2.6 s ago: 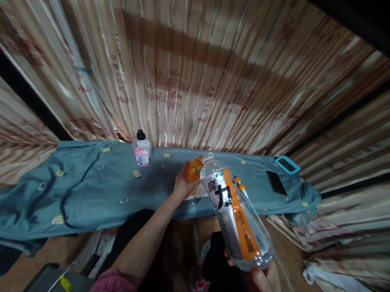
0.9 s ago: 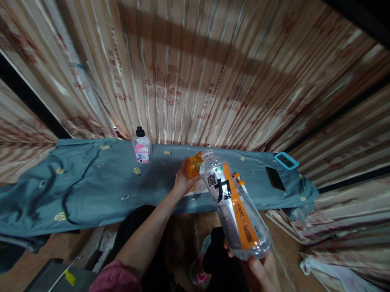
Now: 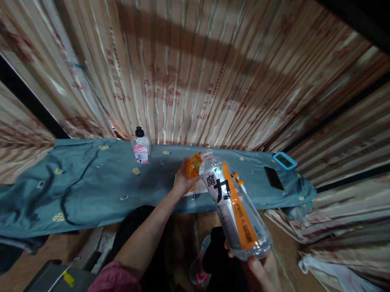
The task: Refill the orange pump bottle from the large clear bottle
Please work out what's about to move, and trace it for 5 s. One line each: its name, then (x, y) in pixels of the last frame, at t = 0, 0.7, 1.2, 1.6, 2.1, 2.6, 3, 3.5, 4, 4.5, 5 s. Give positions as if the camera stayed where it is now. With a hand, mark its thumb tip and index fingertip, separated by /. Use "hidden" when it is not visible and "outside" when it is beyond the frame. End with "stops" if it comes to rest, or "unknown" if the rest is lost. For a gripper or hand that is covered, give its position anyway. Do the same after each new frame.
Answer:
right hand: (249, 256)/(240, 236) (247, 258)/(240, 237) (247, 257)/(241, 238) (247, 258)/(239, 240) (248, 257)/(241, 239) (248, 257)/(241, 238) (247, 257)/(240, 239) (247, 256)/(240, 238) (246, 258)/(240, 240) (243, 257)/(239, 240) (249, 266)/(239, 241)

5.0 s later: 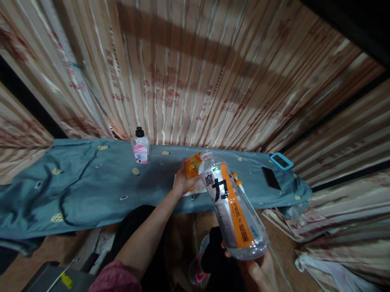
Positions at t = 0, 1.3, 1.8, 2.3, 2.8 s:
right hand: (248, 263)/(238, 239) (244, 257)/(240, 241) stops

